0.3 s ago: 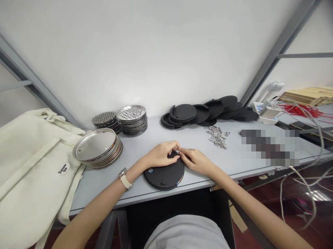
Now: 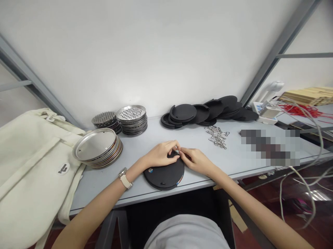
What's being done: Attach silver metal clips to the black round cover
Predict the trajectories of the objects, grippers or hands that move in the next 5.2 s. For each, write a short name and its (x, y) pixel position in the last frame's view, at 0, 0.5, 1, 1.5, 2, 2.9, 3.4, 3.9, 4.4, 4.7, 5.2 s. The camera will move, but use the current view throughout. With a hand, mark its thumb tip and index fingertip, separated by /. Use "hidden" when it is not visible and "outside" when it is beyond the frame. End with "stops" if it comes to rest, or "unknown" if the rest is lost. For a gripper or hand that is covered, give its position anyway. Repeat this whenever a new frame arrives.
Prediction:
left hand: (177, 157)/(179, 152) (177, 157)/(179, 152) (177, 157)/(180, 153) (177, 156)/(179, 151) (175, 149)/(178, 151) (179, 157)/(177, 153) stops
right hand: (181, 154)/(177, 156) (181, 154)/(181, 158) (182, 152)/(185, 158) (181, 153)/(177, 156) (180, 152)/(178, 156) (181, 153)/(180, 158) (181, 154)/(182, 160) (181, 154)/(183, 160) (182, 154)/(184, 160) (182, 154)/(186, 160) (182, 154)/(182, 161)

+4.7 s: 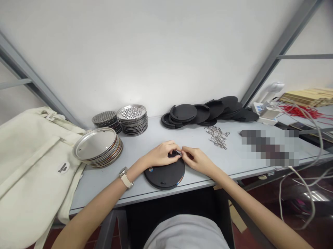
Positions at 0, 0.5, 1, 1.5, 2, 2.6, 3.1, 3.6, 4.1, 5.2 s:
left hand: (180, 157)/(181, 154) (179, 156)/(179, 154) (178, 158)/(179, 148) (178, 157)/(179, 149) (178, 157)/(179, 149) (178, 156)/(180, 148) (178, 156)/(180, 148) (178, 157)/(181, 148) (178, 155)/(180, 151) (178, 156)/(180, 151)
right hand: (183, 154)/(187, 160) (182, 154)/(183, 161) (182, 154)/(183, 161) (182, 154)/(186, 160) (182, 153)/(183, 158) (181, 153)/(180, 159) (182, 154)/(182, 160) (182, 153)/(181, 158) (181, 153)/(177, 155) (183, 151)/(183, 157)

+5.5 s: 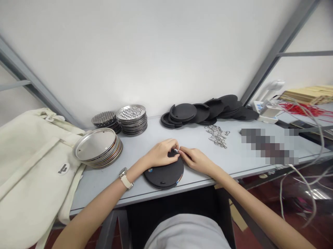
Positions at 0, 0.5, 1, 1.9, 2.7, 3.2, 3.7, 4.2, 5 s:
left hand: (177, 155)/(178, 151) (177, 155)/(179, 152) (176, 156)/(179, 151) (176, 156)/(172, 157) (179, 158)/(178, 154) (178, 159)/(175, 156) stops
right hand: (181, 154)/(177, 155) (181, 154)/(178, 156) (181, 154)/(180, 158) (182, 151)/(181, 153) (182, 156)/(188, 162) (181, 155)/(186, 161) (181, 154)/(181, 159) (182, 154)/(185, 159) (182, 155)/(184, 159)

